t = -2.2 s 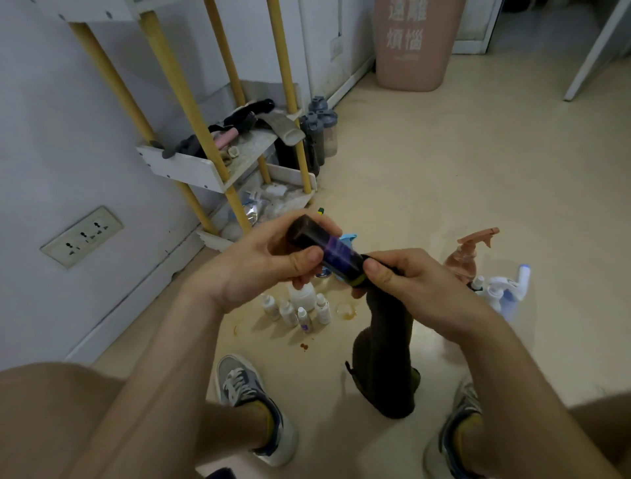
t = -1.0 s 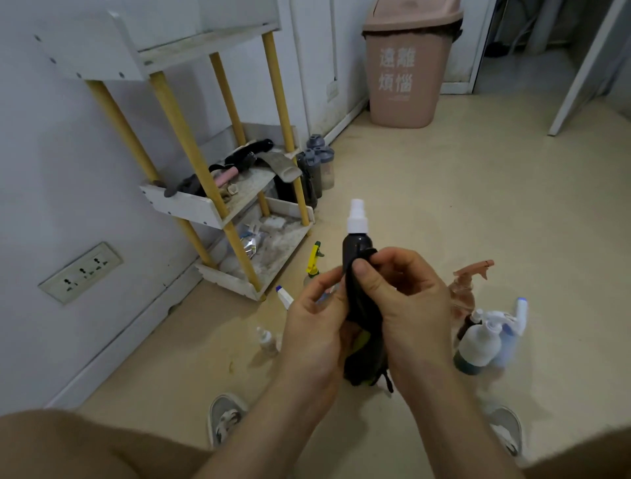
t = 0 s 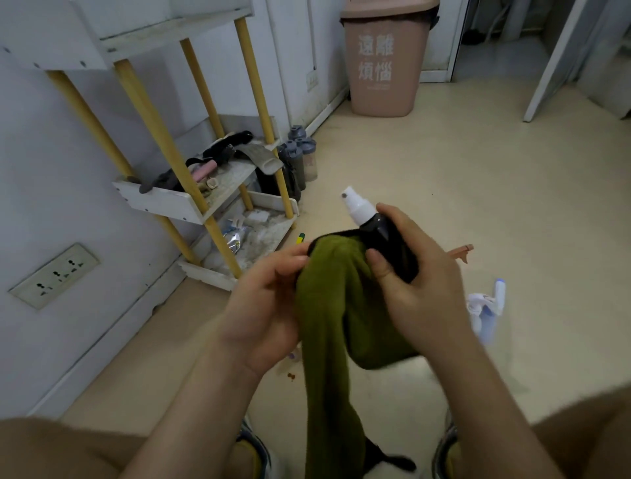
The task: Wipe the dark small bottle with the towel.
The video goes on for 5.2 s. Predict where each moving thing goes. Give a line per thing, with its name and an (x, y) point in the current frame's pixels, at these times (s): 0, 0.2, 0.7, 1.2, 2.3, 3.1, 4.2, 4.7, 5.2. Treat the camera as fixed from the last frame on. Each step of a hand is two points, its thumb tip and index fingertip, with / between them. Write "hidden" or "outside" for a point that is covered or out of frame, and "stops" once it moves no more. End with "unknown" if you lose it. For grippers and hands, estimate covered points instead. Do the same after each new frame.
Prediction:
small dark spray bottle with white nozzle: (386, 237) (369, 240) (292, 220) (338, 126) (333, 124) (351, 154) (350, 168) (335, 160) (320, 153)
green and dark gray towel: (340, 321) (334, 341) (330, 320) (318, 237) (320, 206) (310, 235) (315, 218) (327, 198) (317, 219)
left hand: (317, 270)/(344, 252) (351, 262)/(358, 242) (310, 205)/(325, 214) (353, 155)/(349, 132) (298, 110)/(310, 161) (290, 138)/(295, 140) (315, 120)/(313, 98) (304, 117)/(322, 121) (273, 103)/(302, 112)
right hand: (370, 249)/(375, 206) (360, 255)/(366, 212) (321, 225)/(330, 183) (334, 109)/(313, 130) (335, 113)/(310, 134) (329, 152)/(323, 140) (329, 121)/(303, 162) (323, 126)/(305, 153) (309, 140)/(309, 171)

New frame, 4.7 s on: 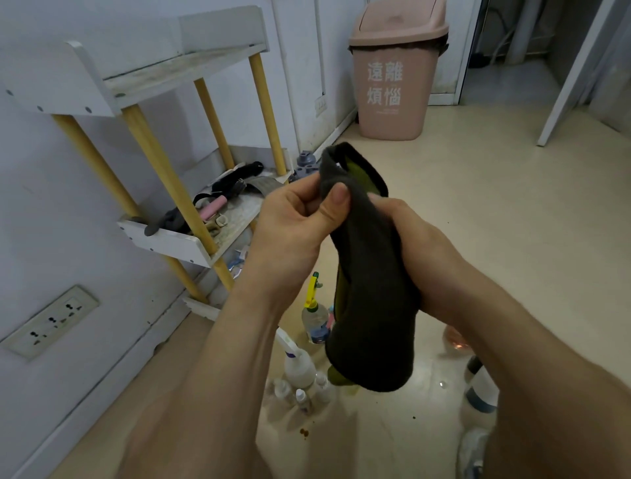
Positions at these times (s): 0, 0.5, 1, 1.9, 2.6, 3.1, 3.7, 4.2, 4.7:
small dark spray bottle with white nozzle: (375, 233) (357, 222) (341, 243) (329, 267) (341, 279) (344, 230) (343, 261) (378, 235) (387, 207)
green and dark gray towel: (369, 281) (352, 300) (326, 294) (318, 326) (323, 328) (343, 312) (349, 330) (379, 327) (366, 290)
left hand: (343, 188)/(360, 186) (303, 168)/(334, 172) (280, 166)/(319, 196) (281, 188)/(296, 215) (293, 174)/(304, 210) (324, 184)/(351, 200) (337, 191)/(353, 181) (354, 231)/(349, 244) (352, 191)/(350, 170)
right hand: (362, 193)/(340, 224) (344, 209)/(341, 241) (321, 254)/(331, 234) (310, 264)/(325, 267) (339, 246)/(319, 279) (335, 242)/(324, 232) (338, 271)/(320, 261) (357, 248)/(362, 234) (377, 209)/(365, 210)

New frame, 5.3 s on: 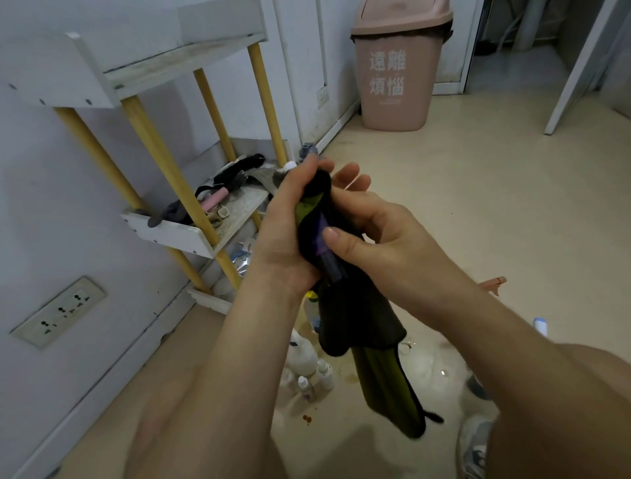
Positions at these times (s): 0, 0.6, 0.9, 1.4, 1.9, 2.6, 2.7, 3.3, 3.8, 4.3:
small dark spray bottle with white nozzle: (321, 235) (335, 225) (327, 219) (371, 228) (393, 221) (386, 189) (400, 203) (533, 283) (530, 377) (486, 367)
green and dark gray towel: (360, 311) (351, 312) (385, 305) (366, 304) (386, 293) (378, 338) (368, 356) (493, 394) (469, 385) (431, 326)
left hand: (320, 160)/(341, 170) (362, 180)/(352, 192) (356, 205)/(353, 212) (396, 258)/(370, 181) (407, 237)/(377, 187) (433, 234)/(402, 161) (433, 251)/(416, 197) (536, 298)/(502, 214) (489, 289)/(498, 284) (444, 303)/(439, 286)
right hand: (318, 230)/(310, 188) (335, 243)/(333, 248) (345, 244)/(341, 241) (350, 230)/(346, 214) (390, 192)/(373, 203) (405, 137)/(374, 151) (426, 147)/(392, 160) (522, 228)/(485, 221) (500, 312)/(463, 281) (432, 355)/(425, 368)

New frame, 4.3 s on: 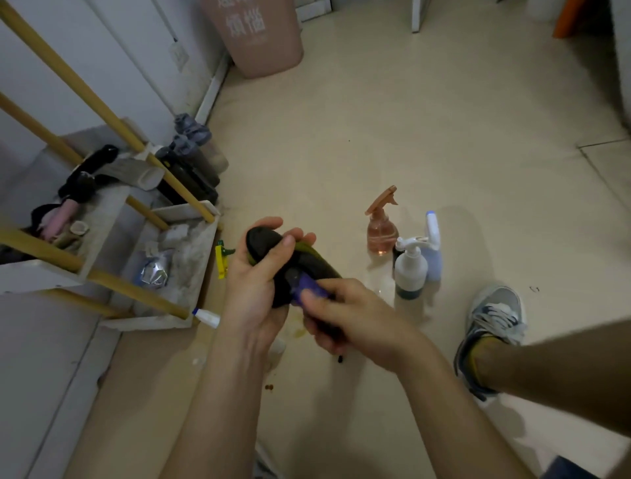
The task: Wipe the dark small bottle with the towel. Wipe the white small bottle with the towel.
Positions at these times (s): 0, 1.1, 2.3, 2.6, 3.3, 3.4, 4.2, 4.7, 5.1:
small dark spray bottle with white nozzle: (309, 292) (307, 305) (371, 252) (379, 256) (381, 261) stops
green and dark gray towel: (291, 267) (274, 271) (348, 312) (353, 313) (321, 308) (301, 315) (316, 334) (279, 319) (260, 351)
small white spray bottle with blue label: (268, 344) (268, 344) (268, 344) (268, 344) hidden hidden (268, 339) (260, 306) (230, 307)
left hand: (296, 238)/(285, 223) (252, 245)/(244, 236) (377, 247)/(376, 249) (384, 254)/(381, 246) (291, 302)/(311, 272) (287, 305)/(306, 275) (260, 346)/(260, 326) (236, 291)/(236, 294) (174, 267)/(187, 262)
right hand: (297, 295)/(299, 309) (312, 301)/(307, 321) (379, 299)/(376, 296) (370, 298)/(375, 286) (300, 291)/(305, 295) (292, 300)/(296, 298) (318, 295)/(313, 300) (274, 303)/(258, 276) (205, 320)/(201, 270)

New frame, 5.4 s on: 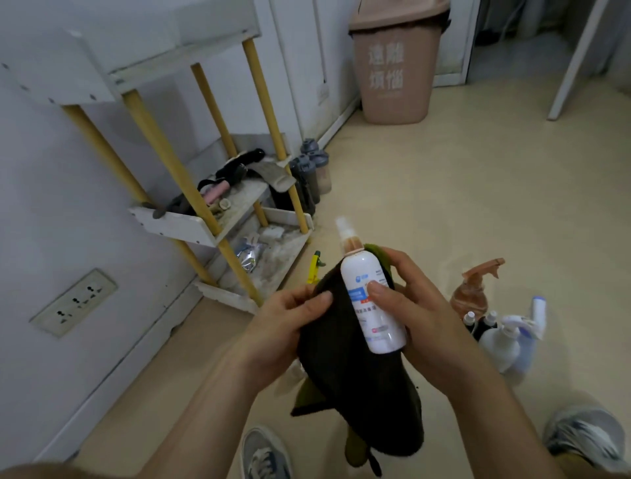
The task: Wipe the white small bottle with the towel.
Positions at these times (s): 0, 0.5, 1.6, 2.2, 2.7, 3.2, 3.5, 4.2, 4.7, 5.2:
green and dark gray towel: (360, 375) (350, 351) (369, 394) (344, 380) (315, 413) (327, 395) (319, 339) (287, 340) (299, 324) (318, 370)
small white spray bottle with blue label: (370, 293) (357, 279) (375, 270) (332, 287) (314, 288) (342, 304) (332, 294) (300, 320) (319, 315) (328, 319)
left hand: (333, 294)/(340, 299) (325, 286)/(342, 262) (345, 281)/(368, 259) (332, 269)/(336, 257) (288, 252)/(321, 252) (306, 282)/(313, 257) (323, 290)/(334, 265) (270, 263)/(279, 262) (290, 273)/(298, 272) (295, 268)/(297, 248)
right hand: (364, 289)/(359, 255) (357, 276)/(359, 237) (393, 277)/(337, 278) (321, 298)/(322, 276) (302, 307)/(296, 248) (314, 311)/(324, 246) (316, 330)/(340, 256) (262, 373)/(296, 295) (305, 353)/(316, 301) (303, 359)/(310, 336)

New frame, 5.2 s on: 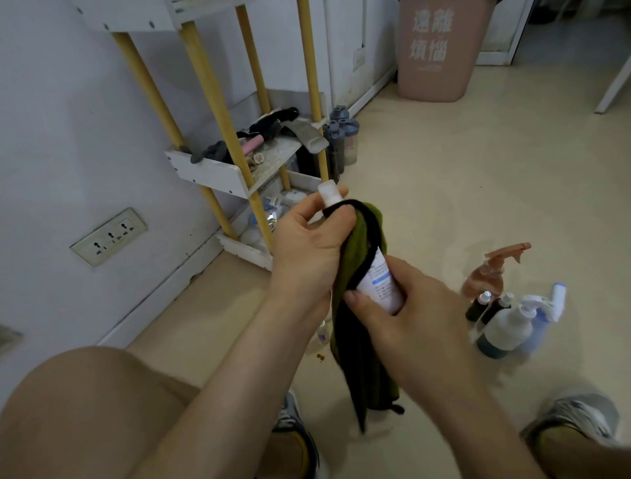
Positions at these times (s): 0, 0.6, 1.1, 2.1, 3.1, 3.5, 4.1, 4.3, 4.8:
green and dark gray towel: (360, 306) (353, 280) (379, 326) (405, 304) (414, 314) (403, 323) (430, 320) (423, 326) (424, 315)
small white spray bottle with blue label: (371, 265) (377, 247) (366, 217) (392, 222) (392, 235) (397, 234) (403, 246) (403, 250) (413, 254)
left hand: (350, 211)/(351, 192) (345, 211)/(361, 208) (362, 223)/(380, 227) (392, 249)/(375, 209) (421, 249)/(408, 240) (420, 257)/(399, 224) (416, 269)/(392, 231) (423, 270)/(389, 246) (404, 274)/(387, 227)
right hand: (351, 292)/(357, 274) (370, 262)/(389, 245) (381, 263)/(368, 239) (406, 247)/(395, 244) (414, 252)/(408, 229) (427, 245)/(422, 228) (452, 241)/(435, 241) (448, 247)/(426, 246) (425, 231)/(416, 228)

